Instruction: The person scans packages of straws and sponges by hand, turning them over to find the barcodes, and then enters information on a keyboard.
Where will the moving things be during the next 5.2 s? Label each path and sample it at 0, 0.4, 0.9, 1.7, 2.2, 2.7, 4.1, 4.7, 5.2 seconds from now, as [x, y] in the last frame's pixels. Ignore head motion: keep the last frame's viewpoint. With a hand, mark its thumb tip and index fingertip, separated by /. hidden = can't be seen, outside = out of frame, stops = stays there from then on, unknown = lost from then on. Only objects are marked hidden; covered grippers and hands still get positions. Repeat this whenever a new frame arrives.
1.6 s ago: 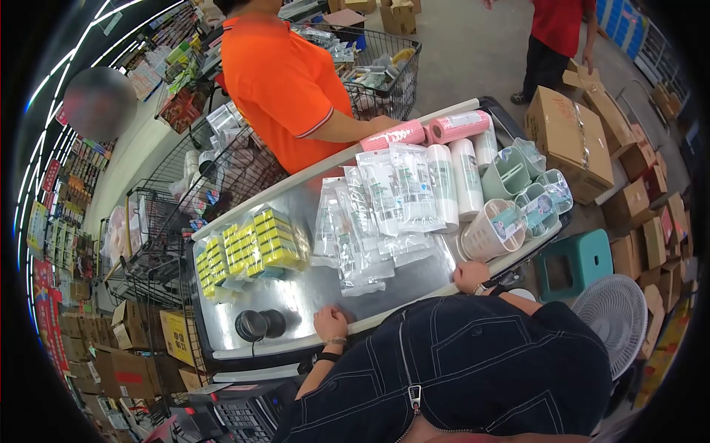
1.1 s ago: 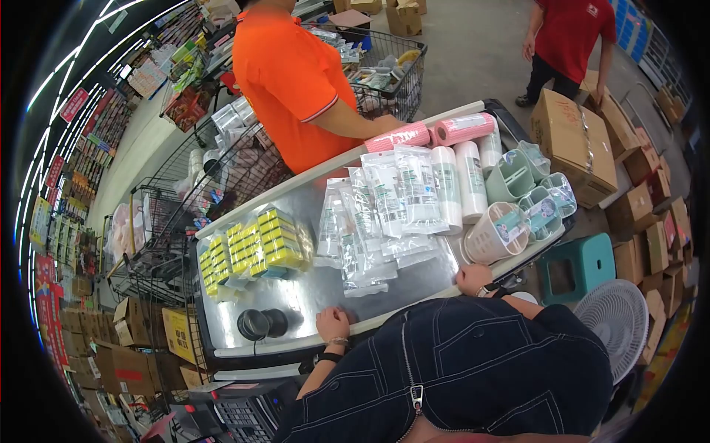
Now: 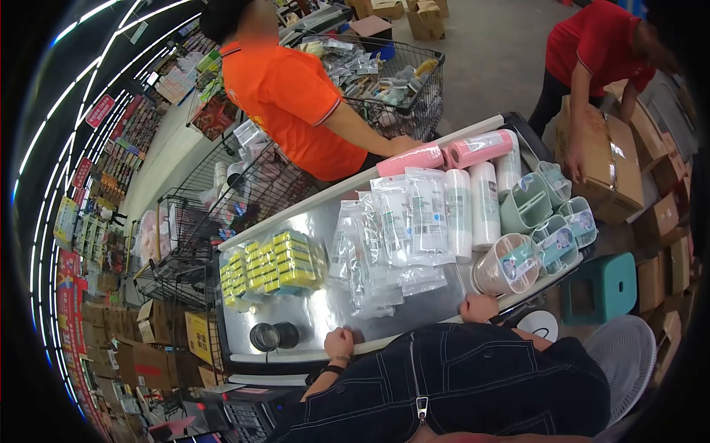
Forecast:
left hand: [347, 330]/[345, 334] [346, 330]/[345, 334] [346, 330]/[344, 334] [345, 330]/[344, 334] [343, 331]/[344, 335] [344, 331]/[343, 335] [285, 390]/[283, 386] [247, 416]/[228, 416] [241, 428]/[225, 428]

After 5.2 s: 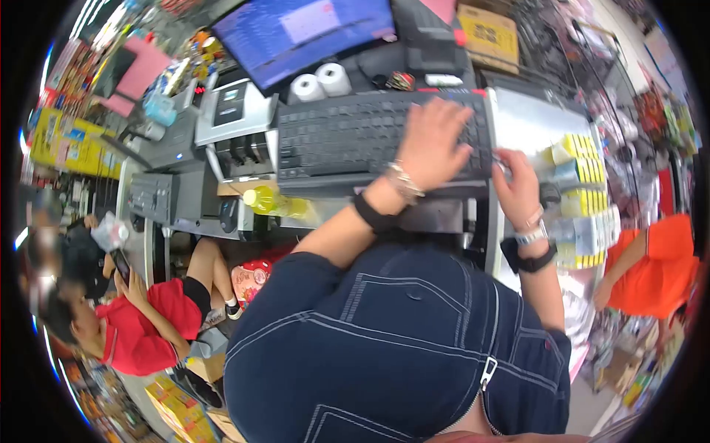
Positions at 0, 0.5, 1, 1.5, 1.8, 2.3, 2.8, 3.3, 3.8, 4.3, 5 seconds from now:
left hand: [467, 150]/[467, 111] [343, 143]/[334, 117] [335, 147]/[327, 124] [473, 228]/[481, 228] [497, 305]/[505, 304] [480, 314]/[492, 310] [514, 288]/[513, 282] [520, 261]/[519, 258] [520, 258]/[521, 256] [521, 258]/[520, 256] [516, 253]/[527, 251]
right hand: [498, 167]/[498, 153] [486, 158]/[482, 134] [534, 160]/[560, 144] [528, 338]/[530, 337] [486, 389]/[492, 386] [462, 374]/[475, 376] [471, 373]/[473, 374] [473, 373]/[476, 372] [474, 374]/[477, 373] [470, 373]/[472, 373] [492, 349]/[494, 350]

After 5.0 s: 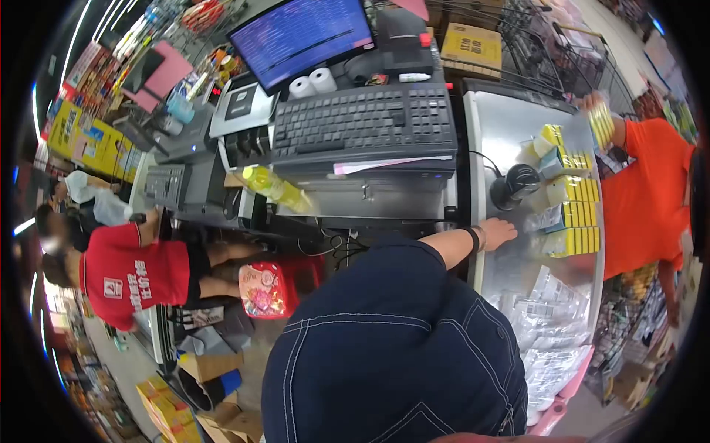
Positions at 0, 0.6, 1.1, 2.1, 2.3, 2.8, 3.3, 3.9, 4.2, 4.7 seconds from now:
left hand: [501, 239]/[512, 237] [485, 276]/[496, 275] [502, 253]/[514, 251] [502, 256]/[517, 248] [504, 257]/[516, 249] [502, 255]/[513, 247] [492, 277]/[505, 275] [493, 282]/[508, 279] [492, 273]/[504, 266] [484, 261]/[500, 258]
right hand: [483, 348]/[486, 349] [478, 347]/[480, 348] [466, 370]/[466, 372] [474, 375]/[472, 376] [474, 374]/[468, 377] [475, 378]/[470, 379] [451, 390]/[458, 391] stops

